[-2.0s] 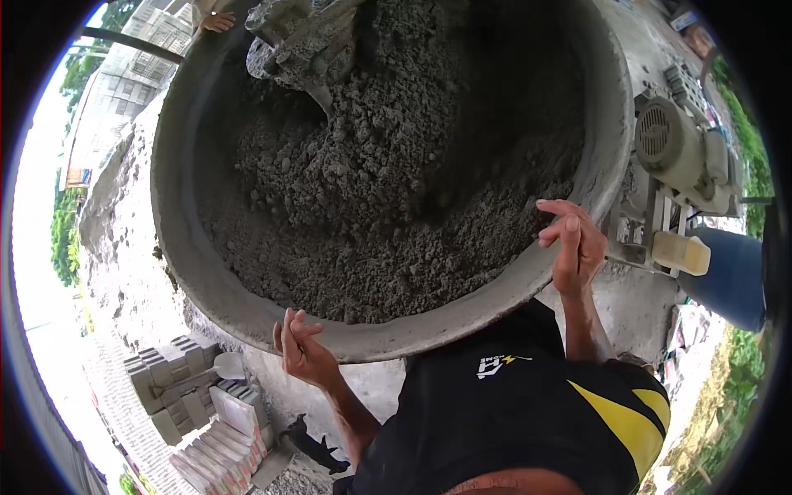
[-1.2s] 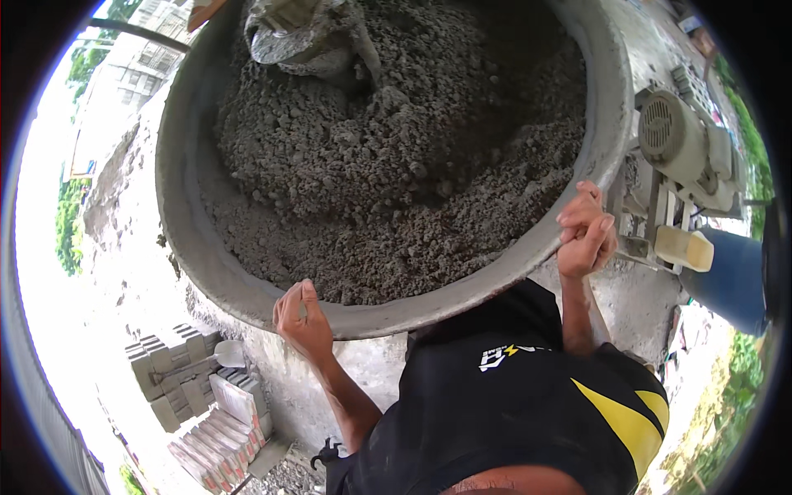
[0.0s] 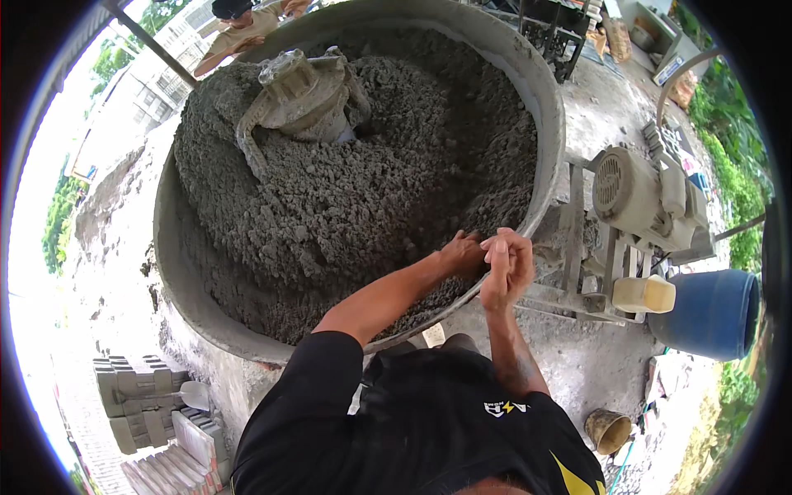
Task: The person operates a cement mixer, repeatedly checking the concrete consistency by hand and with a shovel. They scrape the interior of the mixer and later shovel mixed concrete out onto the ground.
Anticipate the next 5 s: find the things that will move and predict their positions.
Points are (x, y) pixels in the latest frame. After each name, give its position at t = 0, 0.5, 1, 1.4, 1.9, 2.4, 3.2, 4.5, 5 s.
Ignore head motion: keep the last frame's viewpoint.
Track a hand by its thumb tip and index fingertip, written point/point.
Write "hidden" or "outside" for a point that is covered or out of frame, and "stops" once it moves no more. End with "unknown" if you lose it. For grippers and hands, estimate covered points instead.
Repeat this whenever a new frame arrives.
rounded gray cement-coated stone: hidden hidden hidden hidden hidden hidden hidden (268, 284) (271, 256)
left hand: (481, 267)/(484, 259) (401, 237)/(397, 238) (270, 386)/(265, 374) (411, 464)/(415, 469) (338, 467)/(351, 460) (373, 468)/(375, 471) (344, 426)/(351, 429) (268, 292)/(265, 285) (274, 265)/(267, 245)
right hand: (500, 242)/(496, 238) (498, 237)/(491, 239) (521, 269)/(523, 263) (452, 426)/(453, 427) (422, 427)/(428, 414) (399, 403)/(407, 397) (444, 379)/(449, 377) (583, 276)/(582, 268) (451, 115)/(451, 95)

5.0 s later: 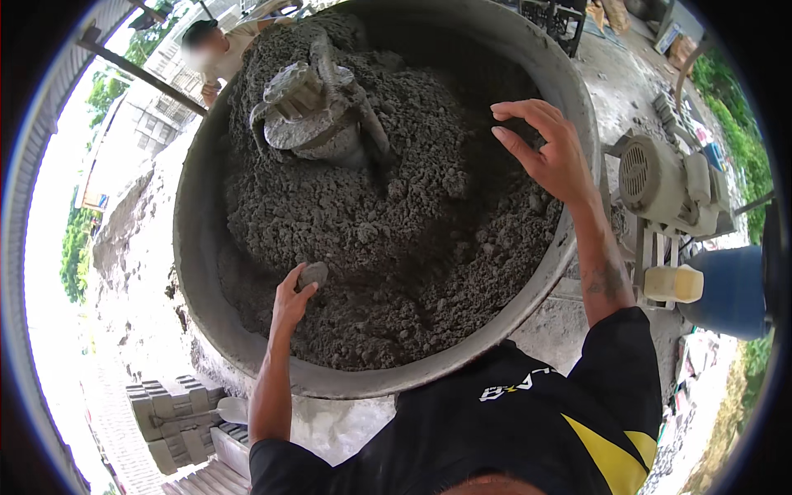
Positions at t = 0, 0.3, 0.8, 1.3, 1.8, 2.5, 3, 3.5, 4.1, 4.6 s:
shovel with red D-grip and wooden shaft: (349, 392) (349, 392) (349, 392) (349, 392) (349, 392) (349, 392) (349, 392) (349, 392) (323, 408) (359, 469)
rounded gray cement-coated stone: (313, 276) (410, 331) (366, 355) (377, 475) (721, 439) hidden hidden hidden hidden hidden
left hand: (318, 285)/(308, 265) (408, 342)/(407, 317) (347, 346)/(345, 312) (339, 435)/(352, 408) (425, 443)/(417, 438) outside/(572, 485) (422, 479)/(427, 479) (388, 477)/(389, 475) (311, 467)/(291, 461) outside
right hand: (501, 132)/(500, 110) (504, 143)/(502, 123) (386, 395)/(361, 364) (385, 479)/(368, 477) (664, 489)/outside (569, 479)/(558, 456) (490, 475)/(493, 461) (391, 426)/(397, 418) (306, 411)/(304, 403) (377, 483)/(373, 487)

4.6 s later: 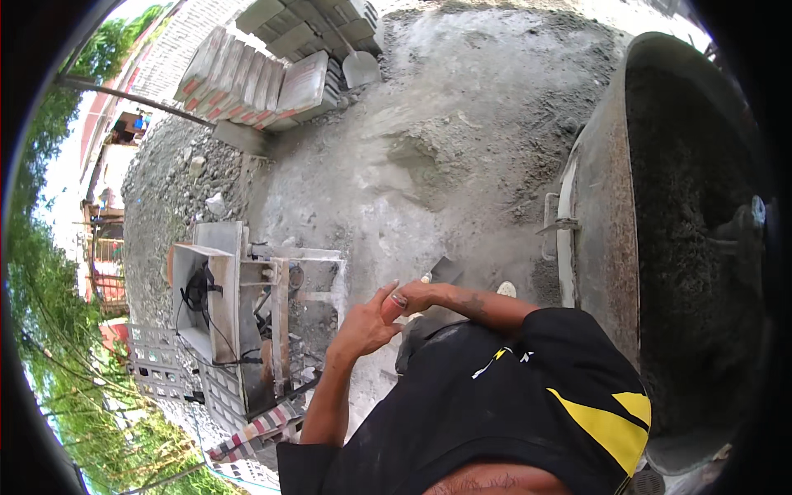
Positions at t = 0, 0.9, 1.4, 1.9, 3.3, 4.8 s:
shovel with red D-grip and wooden shaft: (418, 287) (352, 318) (353, 312) (383, 269) (450, 199) (458, 239)
left hand: (400, 329)/(390, 287) (317, 317)/(310, 291) (314, 300)/(308, 274) (351, 262)/(347, 221) (437, 203)/(437, 173) (440, 257)/(449, 221)
right hand: (405, 315)/(393, 308) (421, 300)/(422, 300) (464, 272)/(475, 262) (691, 325)/(703, 325) (675, 396)/(687, 394) (670, 409)/(686, 392)

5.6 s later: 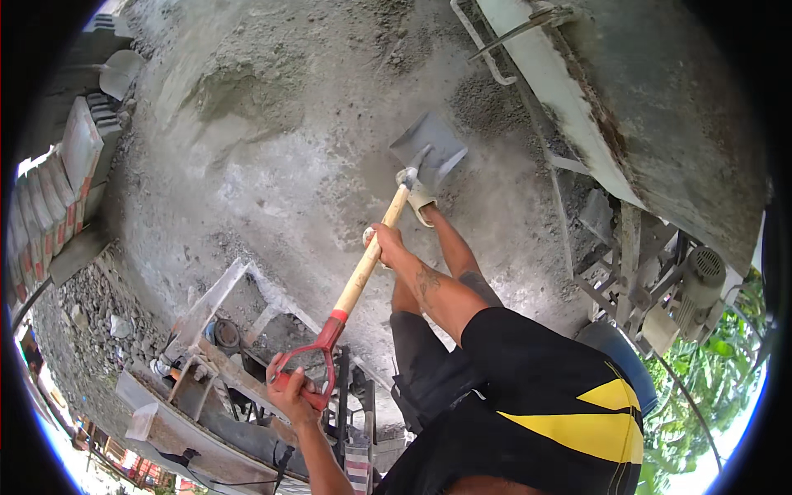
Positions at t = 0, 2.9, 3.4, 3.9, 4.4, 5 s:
shovel with red D-grip and wooden shaft: (369, 260) (300, 224) (414, 94) (473, 69) stops
left hand: (299, 369)/(278, 354) (293, 355)/(273, 366) (517, 39)/(544, 46) unknown
right hand: (372, 223)/(373, 228) (681, 270)/(674, 255) (764, 263)/(764, 253) (755, 246)/(752, 237) (753, 234)/(746, 226) (754, 252)/(744, 237)

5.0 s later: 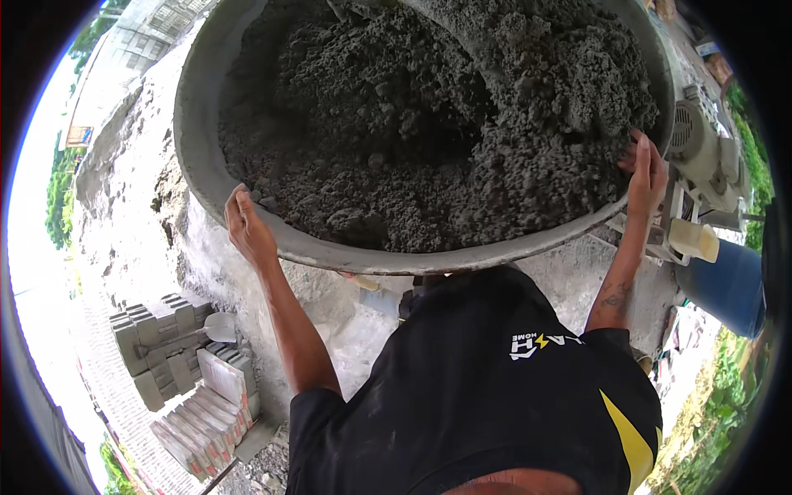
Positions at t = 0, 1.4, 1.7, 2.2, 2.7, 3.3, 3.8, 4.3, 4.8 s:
left hand: (240, 192)/(243, 186) (264, 213)/(257, 206) (263, 219)/(258, 204) (265, 206)/(261, 202) (268, 197)/(263, 196) (283, 188)/(280, 183) (324, 89)/(322, 86) (388, 96)/(385, 89) (471, 30)/(480, 24)
right hand: (646, 138)/(632, 127) (638, 167)/(643, 191) (619, 149)/(626, 146) (636, 161)/(620, 169) (638, 152)/(622, 161) (612, 127)/(609, 139) (605, 137)/(602, 148) (606, 143)/(603, 157) (620, 145)/(608, 153)

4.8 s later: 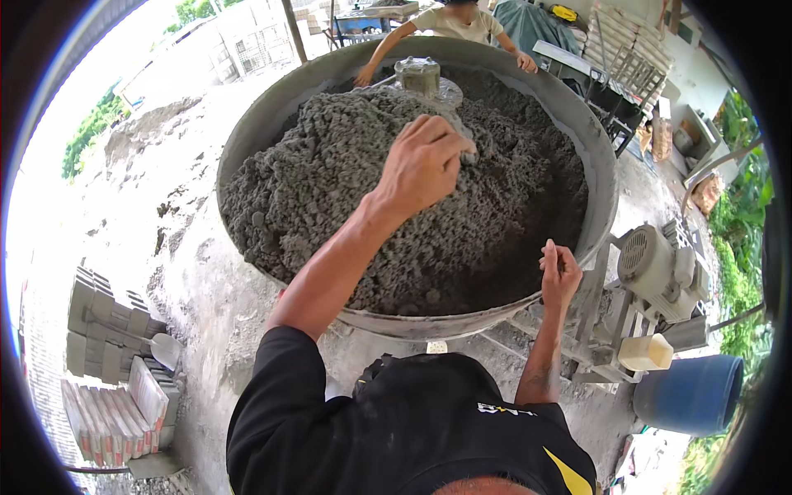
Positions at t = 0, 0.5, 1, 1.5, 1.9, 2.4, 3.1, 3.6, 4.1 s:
dark cement-coated lump: hidden hidden hidden hidden (469, 228) (468, 241) (498, 238) (519, 258) (442, 338)
left hand: (456, 154)/(462, 151) (285, 251)/(278, 234) (295, 260)/(295, 251) (273, 243)/(271, 232) (277, 248)/(273, 232) (426, 262)/(440, 256) (478, 270)/(472, 262) (497, 268)/(492, 270) (409, 286)/(433, 296)
right hand: (551, 242)/(544, 251) (468, 255)/(494, 233) (483, 277)/(484, 259) (535, 254)/(538, 255) (541, 261)/(545, 263) (534, 265)/(544, 266) (539, 267)/(545, 269) (541, 260)/(547, 263) (422, 328)/(426, 290)

